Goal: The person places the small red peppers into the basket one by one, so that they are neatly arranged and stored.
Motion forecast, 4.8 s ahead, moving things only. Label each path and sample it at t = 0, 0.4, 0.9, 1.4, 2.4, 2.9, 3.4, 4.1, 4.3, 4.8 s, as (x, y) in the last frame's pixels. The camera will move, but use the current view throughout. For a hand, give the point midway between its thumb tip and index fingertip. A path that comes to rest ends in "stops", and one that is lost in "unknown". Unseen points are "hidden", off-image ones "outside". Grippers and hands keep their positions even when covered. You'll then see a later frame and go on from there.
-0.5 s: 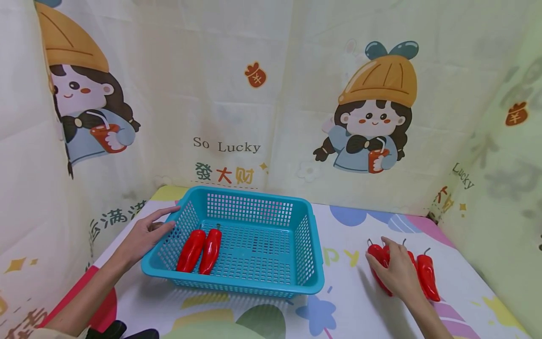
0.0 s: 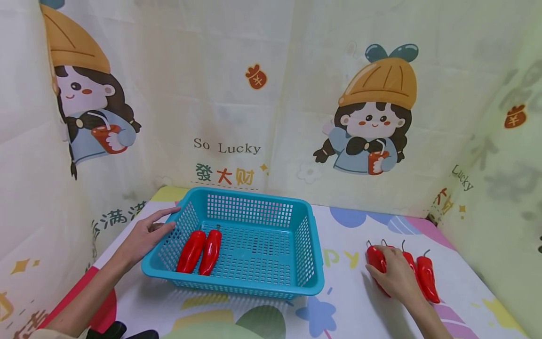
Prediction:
small red pepper: (378, 267) (372, 268) (372, 267) (370, 258) (353, 236) (340, 228) (320, 224) (295, 222) (287, 223) (271, 225)
right hand: (373, 263) (371, 265) (371, 264) (370, 257) (354, 234) (341, 226) (321, 220) (294, 219) (286, 220) (269, 221)

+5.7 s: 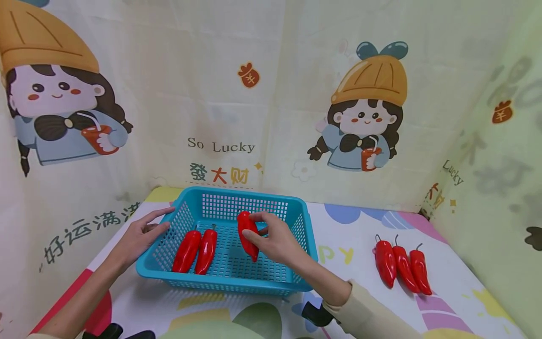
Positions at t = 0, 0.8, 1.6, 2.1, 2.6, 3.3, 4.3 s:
small red pepper: (248, 234) (240, 243) (229, 256) stops
right hand: (245, 229) (237, 239) (234, 241) (243, 231) (259, 223) (295, 227) (330, 231)

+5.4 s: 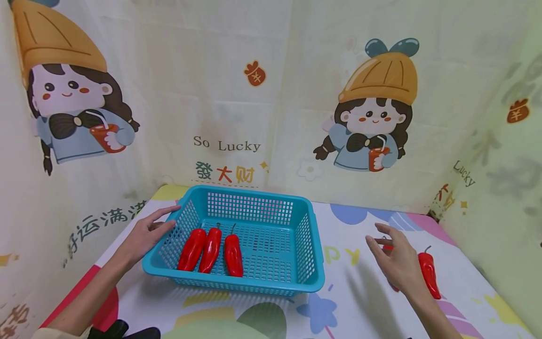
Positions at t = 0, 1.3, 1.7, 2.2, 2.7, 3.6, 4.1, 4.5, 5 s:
small red pepper: (391, 263) (392, 264) (387, 263) (387, 262) (387, 258) (375, 240) (365, 232) (351, 224) (328, 218)
right hand: (374, 234) (394, 256) (390, 261) (390, 260) (389, 256) (378, 240) (367, 231) (353, 225) (331, 218)

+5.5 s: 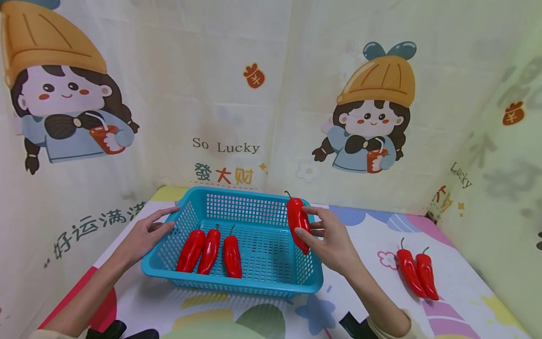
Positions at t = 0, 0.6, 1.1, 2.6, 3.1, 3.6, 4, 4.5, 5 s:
small red pepper: (298, 223) (270, 234) (259, 243) (248, 259) stops
right hand: (300, 225) (270, 233) (257, 241) (250, 264) (255, 249) (275, 231) (297, 229) (314, 230) (328, 232)

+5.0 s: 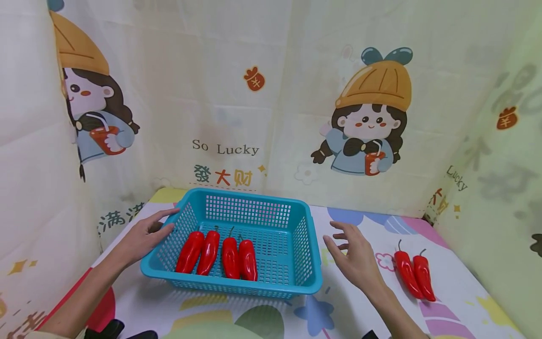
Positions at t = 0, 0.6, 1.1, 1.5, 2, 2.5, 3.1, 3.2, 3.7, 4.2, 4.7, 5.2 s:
small red pepper: (406, 273) (406, 273) (406, 273) (406, 273) (406, 273) (406, 273) (398, 269) (398, 270) (398, 269) (392, 262) (379, 251) (360, 241)
right hand: (327, 233) (348, 236) (364, 238) (379, 243) (393, 249) (399, 255) (398, 262) (398, 262) (398, 261) (393, 253) (377, 242) (358, 233)

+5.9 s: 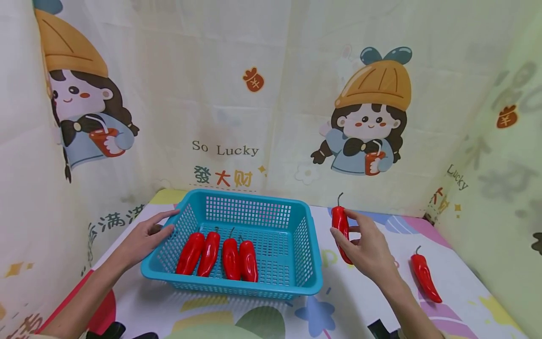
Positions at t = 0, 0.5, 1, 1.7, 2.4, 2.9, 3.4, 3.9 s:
small red pepper: (341, 234) (324, 232) (306, 235) (283, 245) (274, 249) (265, 260) stops
right hand: (339, 226) (323, 225) (303, 227) (277, 237) (266, 241) (260, 252) (261, 255) (274, 236)

